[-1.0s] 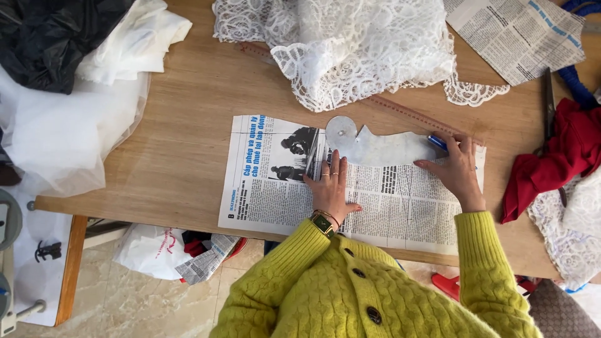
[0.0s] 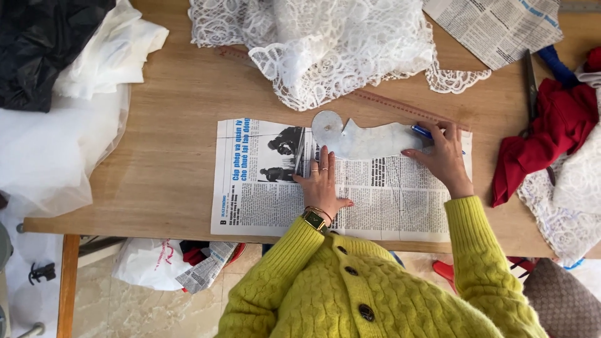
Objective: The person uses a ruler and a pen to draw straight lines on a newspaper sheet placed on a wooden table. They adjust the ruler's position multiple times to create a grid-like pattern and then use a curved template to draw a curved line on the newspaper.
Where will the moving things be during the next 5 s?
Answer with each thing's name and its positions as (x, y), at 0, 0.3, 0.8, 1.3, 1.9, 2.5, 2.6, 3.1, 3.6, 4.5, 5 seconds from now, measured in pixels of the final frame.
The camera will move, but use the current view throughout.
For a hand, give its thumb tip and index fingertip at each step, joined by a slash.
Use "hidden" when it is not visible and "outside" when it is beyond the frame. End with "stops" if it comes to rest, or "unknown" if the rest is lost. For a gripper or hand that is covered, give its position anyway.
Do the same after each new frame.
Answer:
blue ballpoint pen: (428, 134) (428, 132) (430, 133) (427, 132) (429, 133) (429, 134) (430, 133) (372, 174) (320, 174) (402, 172) (339, 173)
left hand: (350, 203)/(332, 155) (351, 204)/(333, 156) (350, 205)/(336, 157) (351, 204)/(335, 157) (352, 204)/(335, 157) (352, 202)/(335, 156) (353, 192)/(336, 157) (342, 154)/(343, 138) (340, 151)/(343, 131) (341, 155)/(341, 135) (341, 154)/(341, 137)
right hand: (403, 155)/(422, 120) (403, 153)/(422, 120) (406, 154)/(424, 121) (404, 154)/(423, 122) (405, 154)/(423, 122) (404, 154)/(423, 122) (407, 151)/(424, 121) (365, 173)/(364, 172) (322, 168)/(320, 159) (396, 171)/(393, 168) (333, 171)/(333, 167)

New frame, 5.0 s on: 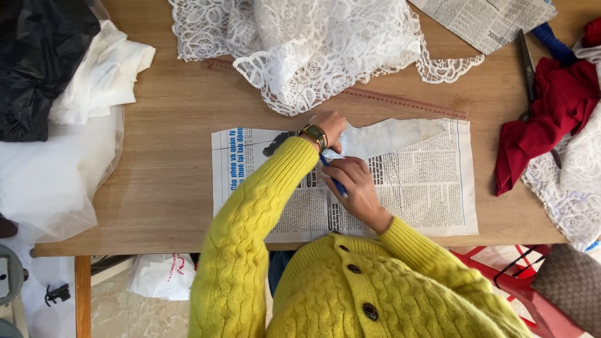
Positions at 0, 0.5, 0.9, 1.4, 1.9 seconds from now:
grey French curve template: (371, 140) (363, 141) (382, 127) (431, 71) (465, 54)
blue ballpoint pen: (333, 177) (413, 131) (439, 113) (495, 53) (508, 43)
left hand: (337, 154)/(336, 138) (329, 213)/(324, 206) (324, 223)/(319, 211) (326, 230)/(313, 226) (326, 228)/(318, 225)
right hand: (327, 174)/(326, 170) (382, 157)/(390, 117) (411, 122)/(416, 115) (461, 55)/(471, 56) (475, 49)/(478, 39)

